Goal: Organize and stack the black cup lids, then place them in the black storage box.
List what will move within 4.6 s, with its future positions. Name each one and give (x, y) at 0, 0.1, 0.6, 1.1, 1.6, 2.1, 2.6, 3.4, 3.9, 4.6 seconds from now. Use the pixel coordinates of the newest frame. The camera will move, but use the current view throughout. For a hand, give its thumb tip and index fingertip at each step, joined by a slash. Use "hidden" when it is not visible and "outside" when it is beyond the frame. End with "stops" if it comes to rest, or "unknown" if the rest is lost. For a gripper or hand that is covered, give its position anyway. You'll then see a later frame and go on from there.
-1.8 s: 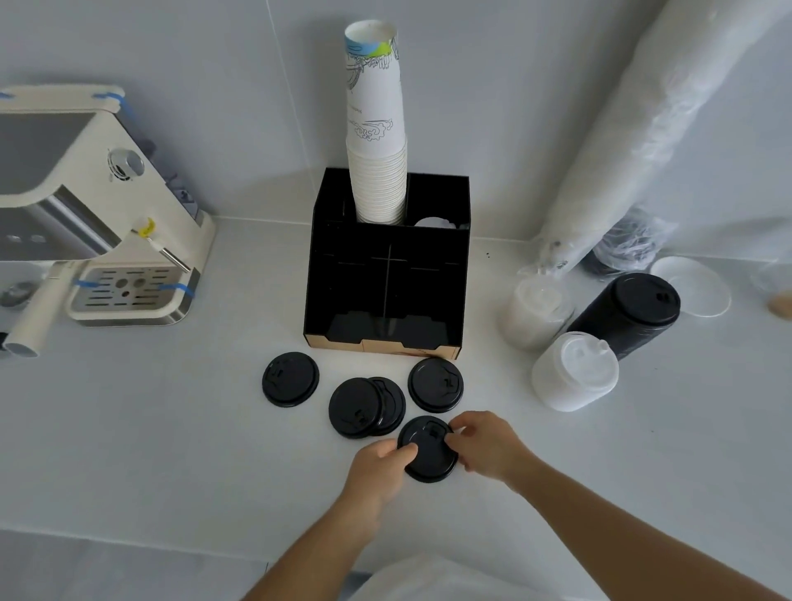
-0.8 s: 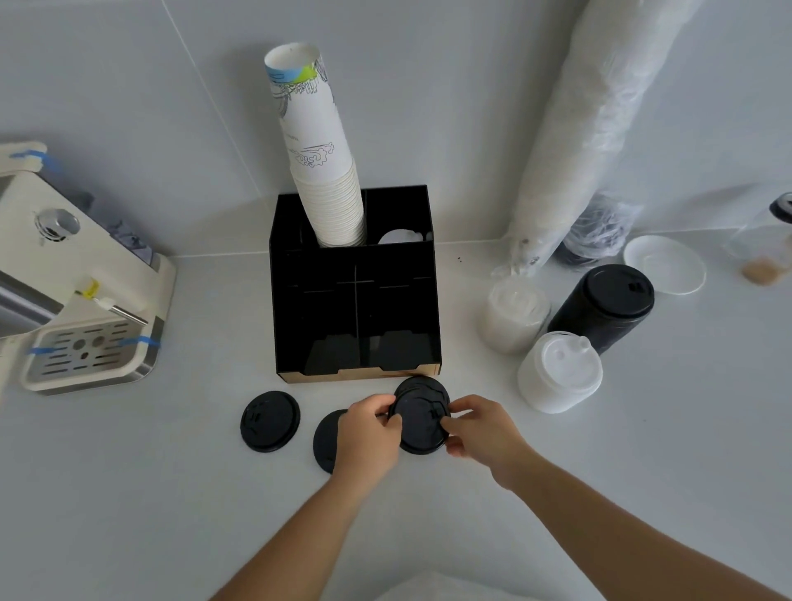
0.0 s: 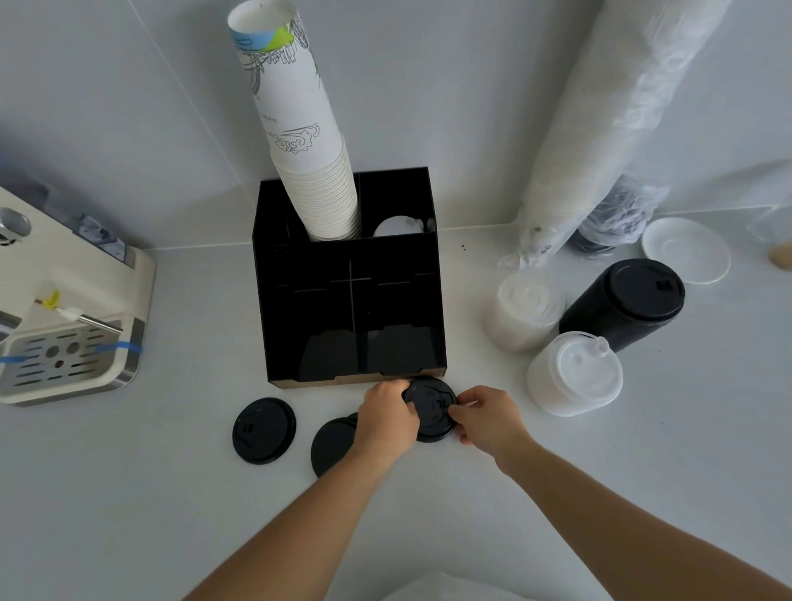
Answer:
black cup lid: (429, 406) (429, 406) (443, 421) (402, 473) (347, 474) (326, 449) (327, 453) (327, 476) (350, 530) (357, 487)
left hand: (409, 399)/(414, 389) (410, 401)/(414, 387) (420, 424)/(420, 421) (375, 472)/(370, 439) (325, 491)/(318, 471) (299, 464)/(300, 482) (305, 470)/(315, 474) (308, 499)/(297, 477) (331, 521)/(332, 479) (330, 491)/(326, 481)
right hand: (454, 410)/(455, 408) (452, 408)/(453, 406) (467, 413)/(461, 408) (428, 455)/(419, 450) (357, 442)/(356, 440) (341, 424)/(351, 423) (342, 428)/(349, 429) (341, 470)/(343, 442) (357, 511)/(348, 478) (371, 472)/(368, 442)

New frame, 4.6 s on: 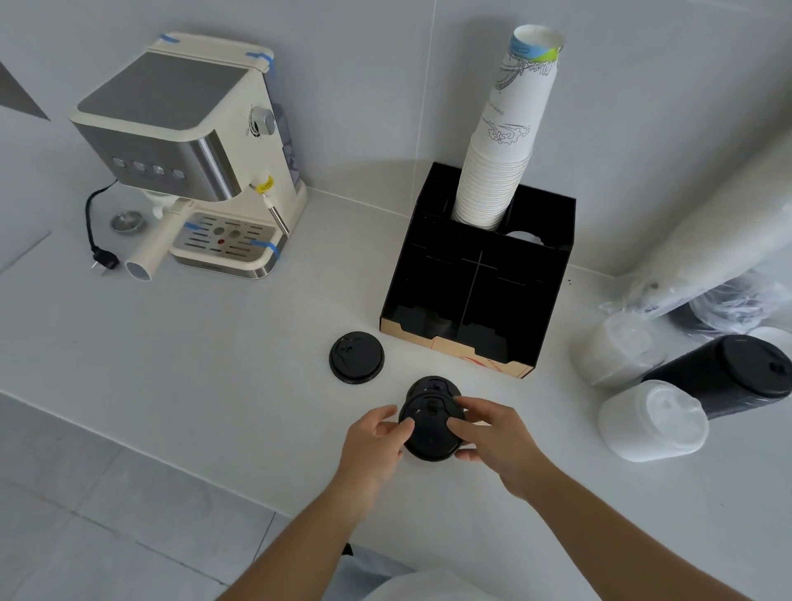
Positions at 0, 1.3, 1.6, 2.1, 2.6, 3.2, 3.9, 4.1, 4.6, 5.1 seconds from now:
black cup lid: (432, 427) (427, 400) (388, 369) (356, 354) (353, 366) (356, 371) (368, 361) (393, 342) (422, 305) (422, 292)
left hand: (411, 419)/(404, 413) (409, 398)/(407, 413) (371, 378)/(364, 380) (344, 366)/(345, 382) (335, 371)/(331, 391) (336, 368)/(333, 384) (351, 364)/(344, 355) (375, 342)/(364, 334) (405, 305)/(408, 311) (409, 291)/(415, 302)
right hand: (449, 420)/(449, 398) (441, 385)/(442, 384) (395, 347)/(393, 337) (357, 339)/(354, 328) (359, 348)/(359, 341) (363, 355)/(371, 364) (384, 352)/(389, 339) (409, 333)/(413, 321) (437, 296)/(439, 286) (439, 280)/(438, 273)

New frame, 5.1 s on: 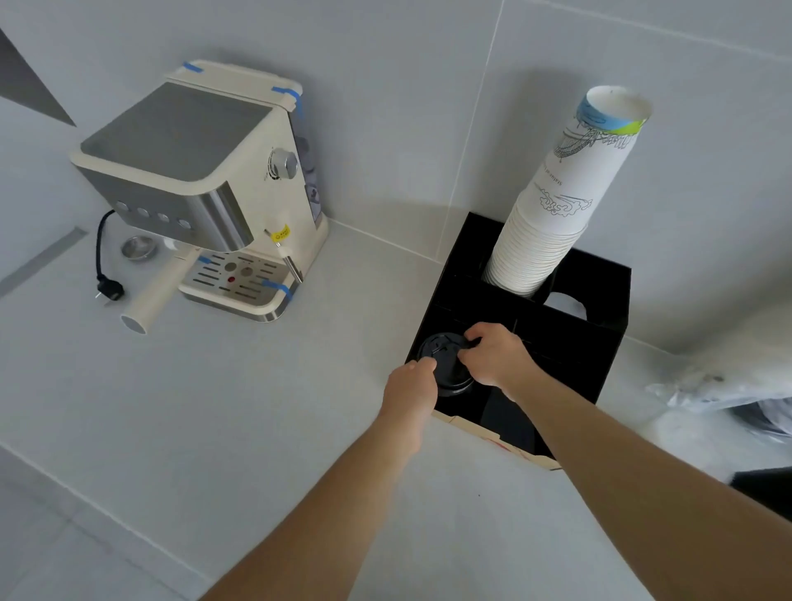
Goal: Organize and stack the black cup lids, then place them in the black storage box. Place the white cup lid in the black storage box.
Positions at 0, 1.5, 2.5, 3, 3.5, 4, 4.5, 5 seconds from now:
stack of white cup lids: (719, 550) (719, 550) (719, 550) (719, 550) (720, 555) (725, 553) (731, 570) (740, 581)
left hand: (431, 368)/(437, 383) (409, 348)/(419, 365) (494, 441)/(510, 444) (623, 508)/(615, 510) (739, 548)/(666, 507) (713, 545)/(721, 549) (743, 561)/(716, 544) (755, 585)/(702, 535)
right hand: (466, 353)/(465, 339) (491, 317)/(490, 342) outside/(737, 598) outside (760, 573)/(736, 552) (771, 580)/(730, 553) (770, 593)/(736, 567) outside/(746, 557)

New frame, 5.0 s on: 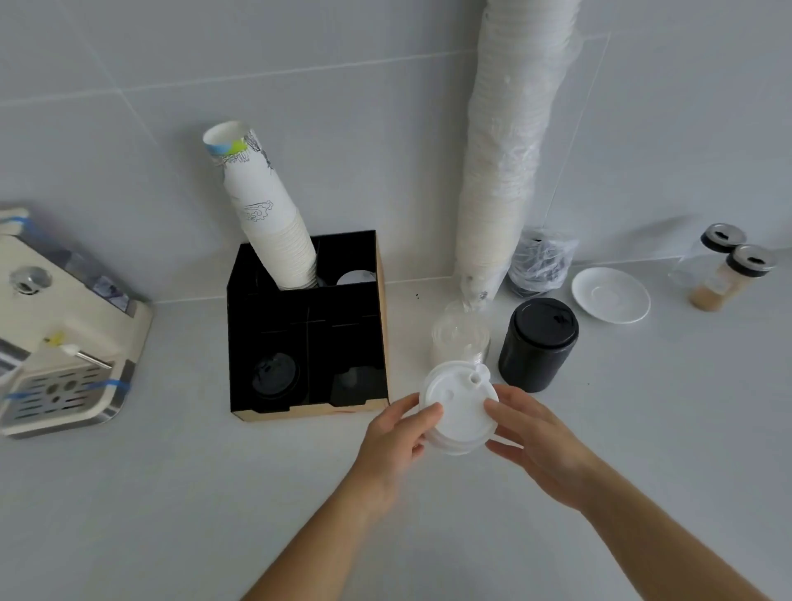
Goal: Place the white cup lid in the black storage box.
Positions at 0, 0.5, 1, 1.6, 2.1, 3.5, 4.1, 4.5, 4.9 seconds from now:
stack of white cup lids: (458, 406) (391, 356) (340, 279) (321, 227) (341, 239) (343, 257) stops
left hand: (446, 402)/(439, 390) (366, 362)/(376, 343) (303, 289)/(308, 283) (310, 230)/(312, 233) (331, 232)/(330, 243) (340, 274)/(333, 261) (328, 274)/(320, 254) (290, 289)/(300, 281) (352, 358)/(368, 354)
right hand: (486, 402)/(473, 389) (416, 350)/(421, 334) (355, 263)/(374, 254) (331, 209)/(346, 194) (349, 223)/(357, 215) (350, 248)/(360, 248) (360, 240)/(376, 240) (402, 248)/(395, 251) (542, 306)/(517, 303)

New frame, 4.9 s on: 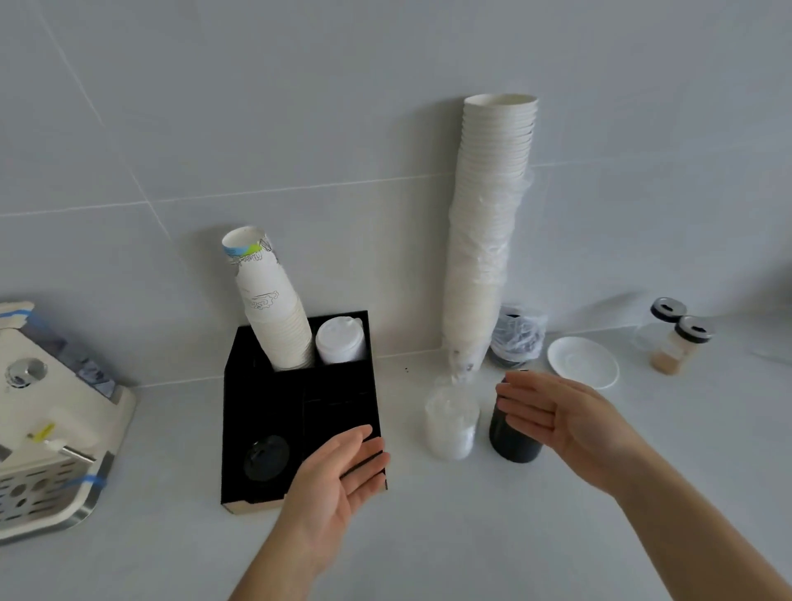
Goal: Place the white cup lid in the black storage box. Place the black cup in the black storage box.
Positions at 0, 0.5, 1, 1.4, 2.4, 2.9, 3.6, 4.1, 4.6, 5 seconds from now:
tall black cup-like stack of lids: (512, 437) (512, 437) (512, 437) (513, 422) (520, 435) (515, 456) (434, 469) (324, 463) (279, 440) (272, 424)
left hand: (359, 439)/(373, 434) (480, 449)/(484, 451) (531, 404)/(497, 414) (517, 404)/(516, 404) (496, 412)/(515, 447) (495, 441)/(511, 466) (388, 496)/(413, 503) (265, 512)/(303, 513) (214, 495)/(254, 492) (215, 471)/(245, 476)
right hand: (528, 383)/(507, 380) (606, 382)/(590, 386) (537, 392)/(539, 365) (536, 393)/(530, 378) (557, 404)/(548, 387) (557, 428)/(539, 408) (444, 450)/(434, 431) (296, 441)/(281, 423) (242, 414)/(234, 395) (240, 399)/(239, 393)

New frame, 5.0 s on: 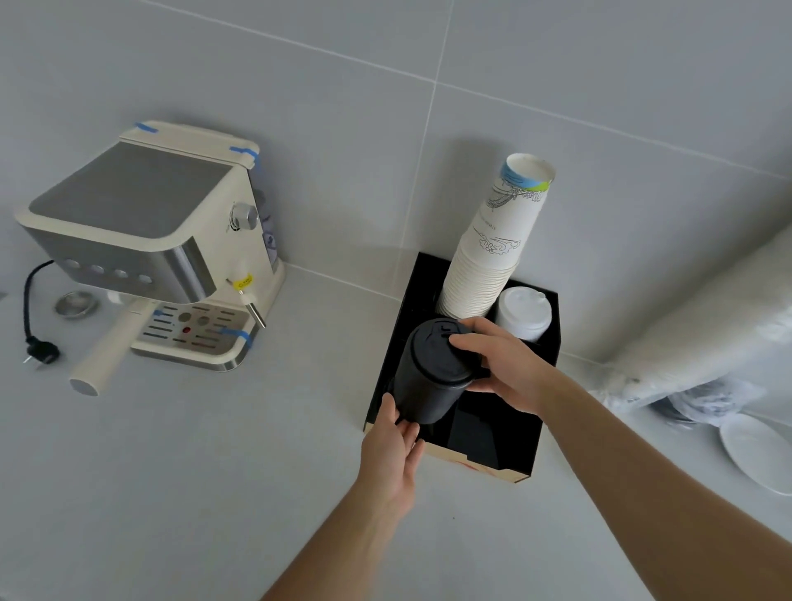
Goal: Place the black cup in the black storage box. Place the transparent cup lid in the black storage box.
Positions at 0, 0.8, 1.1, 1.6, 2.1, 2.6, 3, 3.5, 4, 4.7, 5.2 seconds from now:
tall black cup-like stack of lids: (436, 369) (420, 371) (417, 364) (414, 368) (425, 377) stops
stack of transparent cup lids: (622, 444) (622, 444) (622, 444) (622, 444) (622, 444) (622, 444) (622, 444) (622, 444) (620, 450) (614, 455) (644, 469)
left hand: (393, 397)/(401, 409) (392, 378)/(396, 395) (397, 358)/(404, 355) (408, 360)/(408, 359) (398, 366)/(380, 356) (406, 413)/(413, 406) (482, 423)/(494, 422) (576, 450)/(576, 456) (620, 432)/(592, 437) (600, 445)/(589, 447) (624, 468)/(622, 466)
right hand: (449, 341)/(442, 332) (426, 343)/(419, 334) (422, 333)/(419, 324) (421, 337)/(418, 334) (451, 338)/(449, 329) (518, 368)/(508, 358) (668, 416)/(641, 405) (725, 454)/(715, 449) (647, 444)/(632, 438) (635, 458)/(623, 446) (664, 479)/(647, 457)

